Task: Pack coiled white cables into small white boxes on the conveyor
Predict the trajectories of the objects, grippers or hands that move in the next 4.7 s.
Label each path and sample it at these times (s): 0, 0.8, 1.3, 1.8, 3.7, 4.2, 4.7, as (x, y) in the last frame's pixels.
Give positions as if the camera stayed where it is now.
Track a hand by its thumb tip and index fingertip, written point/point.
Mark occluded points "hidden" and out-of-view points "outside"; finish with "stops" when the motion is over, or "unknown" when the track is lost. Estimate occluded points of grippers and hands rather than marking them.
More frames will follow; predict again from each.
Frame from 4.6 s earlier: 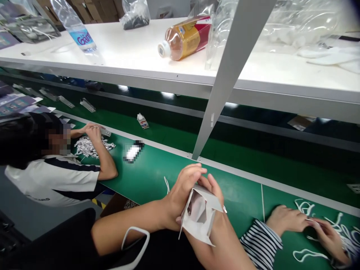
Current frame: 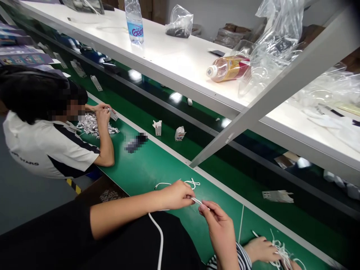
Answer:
small white box: (180, 133) (180, 133) (191, 133) (192, 161) (156, 202) outside hidden
coiled white cable: (197, 201) (196, 200) (202, 189) (208, 178) hidden hidden hidden
left hand: (194, 203)/(195, 204) (188, 170)/(186, 166) (192, 137)/(189, 136) (184, 193)/(189, 173) (151, 219)/(166, 180) (173, 239)/(193, 206) (192, 243)/(207, 214)

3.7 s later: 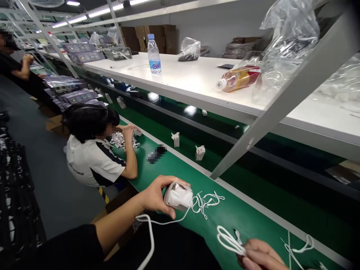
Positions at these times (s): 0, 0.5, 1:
small white box: (179, 197) (217, 250) hidden
left hand: (174, 223)/(186, 186) (197, 245)/(215, 211) (218, 251)/(231, 220)

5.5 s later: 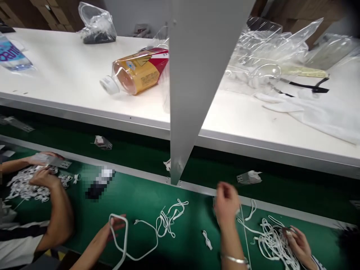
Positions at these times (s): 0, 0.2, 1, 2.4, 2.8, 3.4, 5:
small white box: (168, 165) (168, 165) (168, 165) (202, 185) outside hidden hidden
coiled white cable: (180, 205) (180, 205) (191, 241) (217, 264) hidden hidden hidden
left hand: (143, 206)/(144, 203) (125, 209)/(128, 210) (184, 255)/(185, 256) (210, 191)/(206, 180) outside/(184, 244) outside outside

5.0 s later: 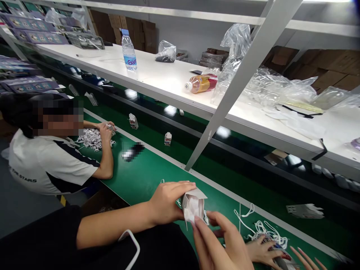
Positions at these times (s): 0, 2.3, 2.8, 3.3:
small white box: (194, 206) hidden (236, 173) (236, 173)
coiled white cable: hidden (187, 181) (188, 179) (185, 171)
left hand: (196, 210)/(198, 187) (169, 185)/(169, 174) (163, 181)/(163, 177) (180, 184)/(180, 179)

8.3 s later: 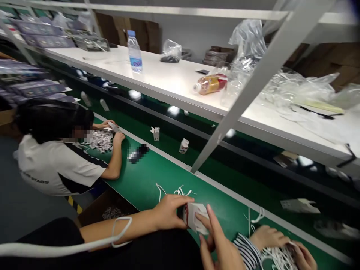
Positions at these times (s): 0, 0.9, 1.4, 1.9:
small white box: (197, 218) (193, 214) (198, 209) (239, 175)
left hand: (190, 228)/(195, 202) (191, 224)/(195, 199) (186, 226)/(190, 190) (158, 190)/(157, 184)
right hand: (207, 237)/(209, 211) (206, 217)/(207, 196) (193, 218)/(196, 201) (238, 173)/(242, 177)

